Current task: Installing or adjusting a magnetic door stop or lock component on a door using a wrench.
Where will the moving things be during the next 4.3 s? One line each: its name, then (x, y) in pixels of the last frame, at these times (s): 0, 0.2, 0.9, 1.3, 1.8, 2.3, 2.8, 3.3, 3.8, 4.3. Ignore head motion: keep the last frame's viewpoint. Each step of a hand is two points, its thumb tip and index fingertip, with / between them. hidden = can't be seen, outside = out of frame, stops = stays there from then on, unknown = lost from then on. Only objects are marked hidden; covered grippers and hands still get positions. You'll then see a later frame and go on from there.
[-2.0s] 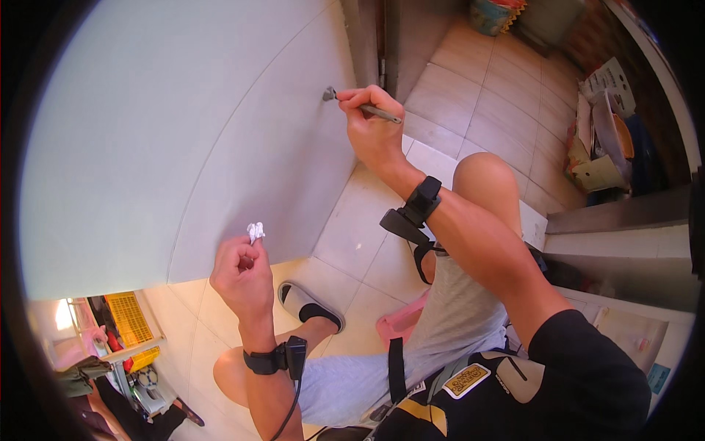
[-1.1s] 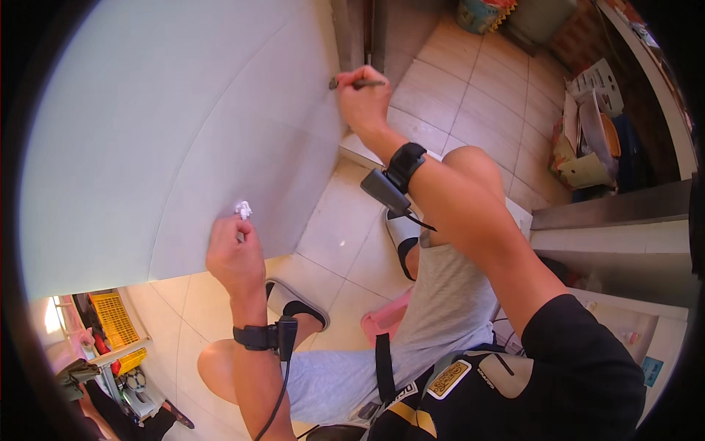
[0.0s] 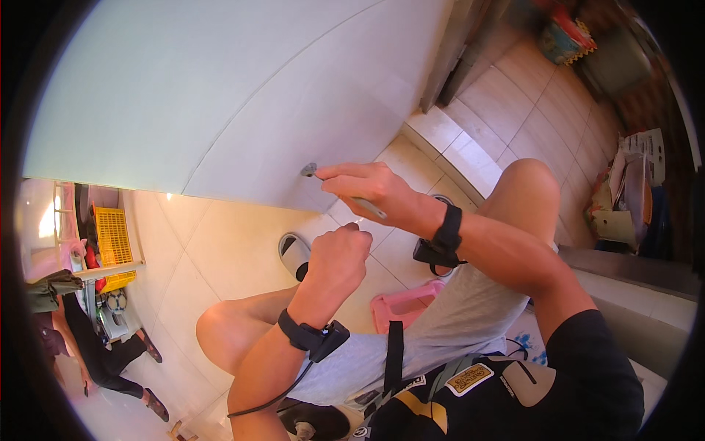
gray long-handled brush: (345, 191) (363, 173) (375, 156) (373, 154) (410, 119) (429, 94) (426, 103) (428, 102) (450, 85) (469, 73)
crumpled white tissue: hidden hidden (304, 168) (303, 167) (302, 158) (304, 162) (309, 166) (308, 172) (302, 167) (328, 172)
left hand: (354, 252)/(358, 256) (340, 236)/(343, 239) (302, 185)/(303, 191) (306, 179)/(306, 188) (302, 172)/(300, 183) (305, 174)/(301, 189) (309, 179)/(300, 198) (308, 183)/(302, 198) (299, 180)/(298, 187) (320, 185)/(319, 191)
right hand: (342, 192)/(332, 185) (357, 180)/(348, 173) (371, 156)/(364, 150) (371, 149)/(364, 139) (394, 118)/(392, 106) (420, 82)/(412, 92) (425, 93)/(410, 90) (429, 88)/(418, 84) (453, 72)/(444, 69) (461, 64)/(457, 59)

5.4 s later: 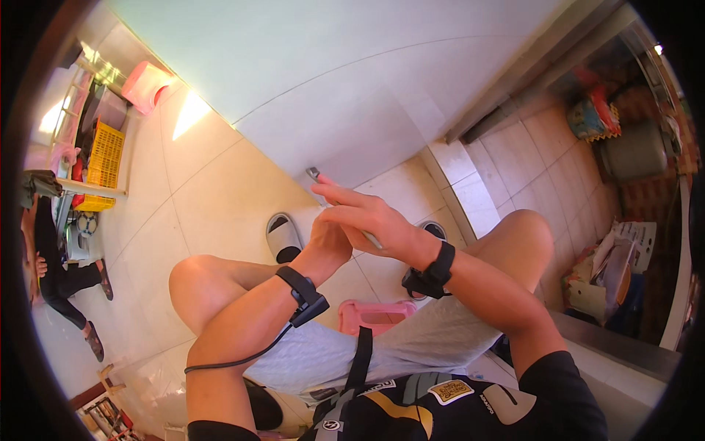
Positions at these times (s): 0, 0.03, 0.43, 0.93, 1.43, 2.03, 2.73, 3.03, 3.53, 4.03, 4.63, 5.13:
gray long-handled brush: (344, 207) (347, 205) (372, 189) (406, 174) (451, 142) (458, 137) (484, 125) (443, 143) (360, 206) (358, 197) (385, 185) (412, 166)
crumpled white tissue: hidden hidden hidden hidden (340, 161) (358, 149) (351, 155) hidden hidden hidden (347, 161) (342, 166)
left hand: (352, 220)/(358, 198) (353, 219)/(358, 195) (314, 205)/(316, 205) (333, 187)/(336, 191) (336, 171)/(336, 176) (352, 158)/(353, 160) (343, 162)/(343, 169) (330, 178)/(333, 183) (328, 248)/(332, 247) (335, 254)/(339, 254) (342, 175)/(340, 179) (330, 176)/(334, 177)
right hand: (351, 221)/(330, 215) (352, 221)/(330, 216) (375, 200)/(362, 200) (398, 178)/(388, 175) (444, 128)/(441, 122) (451, 121)/(453, 114) (498, 121)/(490, 108) (454, 133)/(440, 126) (356, 212)/(347, 195) (360, 210)/(347, 198) (382, 197)/(369, 178) (401, 171)/(393, 158)

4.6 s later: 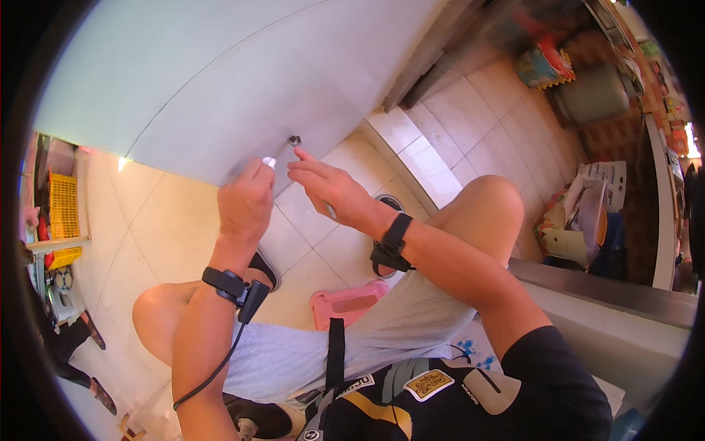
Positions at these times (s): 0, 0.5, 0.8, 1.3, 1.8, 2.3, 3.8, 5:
gray long-handled brush: (313, 178) (336, 151) (386, 103) (397, 101) (401, 98) (394, 107) (308, 155) (288, 150)
crumpled white tissue: (269, 162) (269, 167) (266, 169) (272, 155) (279, 159) (267, 162) (192, 147) (176, 152)
left hand: (267, 177)/(266, 182) (259, 181)/(263, 181) (261, 183)/(265, 180) (268, 166)/(270, 170) (275, 171)/(275, 178) (264, 171)/(265, 177) (207, 163)/(204, 187) (188, 170)/(182, 189)
right hand: (313, 190)/(294, 175) (326, 159)/(312, 148) (380, 95)/(370, 88) (402, 86)/(390, 91) (407, 89)/(401, 86) (403, 94)/(394, 92) (307, 171)/(306, 146) (270, 168)/(264, 140)

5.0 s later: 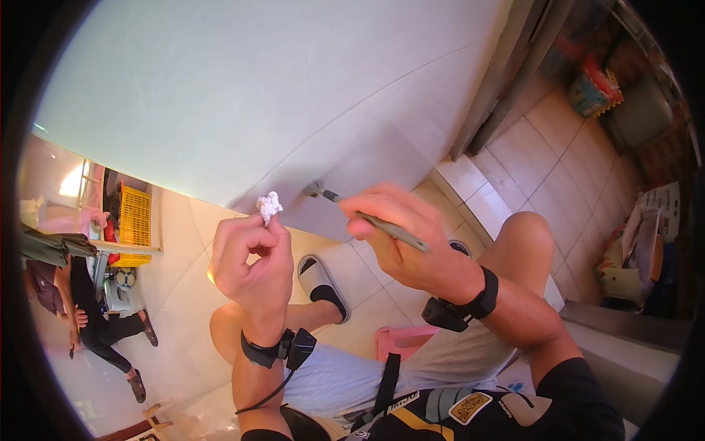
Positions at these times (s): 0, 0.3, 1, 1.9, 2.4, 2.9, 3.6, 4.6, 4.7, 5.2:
gray long-handled brush: (363, 215) (362, 211) (335, 242) (406, 182) (436, 149) (471, 127) (497, 106) (407, 195) (398, 206) (394, 187)
crumpled white tissue: (269, 205) (297, 211) (239, 218) (300, 203) (303, 200) (305, 194) (306, 193) (319, 204) (317, 205) (302, 203)
left hand: (279, 219)/(275, 236) (300, 222)/(293, 234) (244, 229)/(242, 257) (300, 215)/(293, 231) (305, 209)/(296, 224) (307, 206)/(302, 221) (309, 210)/(307, 219) (319, 214)/(316, 226) (317, 214)/(315, 226) (303, 217)/(301, 224)
right hand: (350, 229)/(345, 207) (353, 218)/(345, 206) (331, 249)/(319, 234) (394, 180)/(387, 173) (427, 147)/(418, 142) (464, 125)/(453, 121) (501, 100)/(490, 95) (413, 188)/(405, 183) (400, 203)/(392, 197) (391, 193)/(381, 184)

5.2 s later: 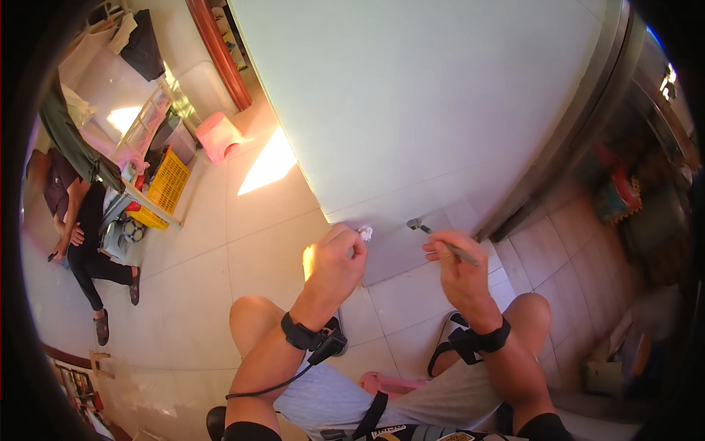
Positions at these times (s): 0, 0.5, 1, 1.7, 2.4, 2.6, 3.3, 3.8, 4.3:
gray long-handled brush: (443, 243) (418, 258) (416, 258) (475, 229) (519, 208) (522, 208) (484, 227) (415, 265) (387, 278)
crumpled white tissue: (365, 233) (365, 234) (360, 239) (371, 233) (372, 233) (368, 228) (371, 230) (363, 231) (347, 266)
left hand: (360, 244)/(359, 249) (356, 247)/(356, 248) (353, 242)/(348, 247) (365, 241)/(356, 249) (365, 241)/(355, 249) (363, 237)/(354, 247) (364, 239)/(359, 246) (356, 245)/(355, 248) (340, 268)/(336, 270)
right hand: (439, 246)/(434, 237) (412, 265)/(405, 251) (413, 266)/(407, 251) (472, 225)/(467, 219) (522, 204)/(510, 200) (533, 202)/(517, 197) (488, 225)/(477, 218) (413, 268)/(408, 254) (385, 282)/(383, 266)

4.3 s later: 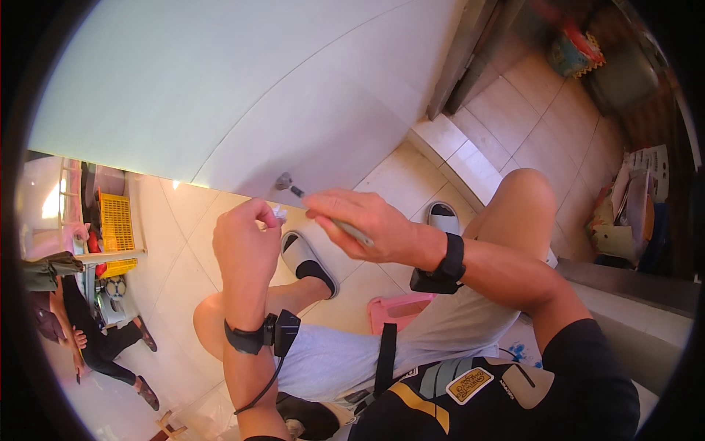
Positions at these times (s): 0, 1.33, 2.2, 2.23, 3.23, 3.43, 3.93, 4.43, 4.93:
gray long-handled brush: (323, 211) (355, 178) (367, 170) (372, 167) (371, 154) (379, 146) (394, 130) (411, 117) (432, 97)
crumpled white tissue: (279, 214) (293, 177) (294, 186) (296, 182) (291, 183) (288, 177) (281, 170) (279, 171) (289, 163)
left hand: (273, 220)/(268, 225) (290, 188)/(286, 195) (293, 193)/(283, 203) (294, 193)/(284, 202) (290, 191)/(278, 202) (288, 189)/(278, 200) (279, 180)/(272, 195) (279, 181)/(269, 196) (288, 173)/(282, 184)
right hand: (324, 216)/(311, 198) (349, 183)/(344, 164) (367, 167)/(359, 153) (367, 168)/(360, 153) (366, 153)/(362, 141) (375, 146)/(372, 137) (384, 133)/(384, 122) (401, 115)/(397, 108) (423, 89)/(409, 92)

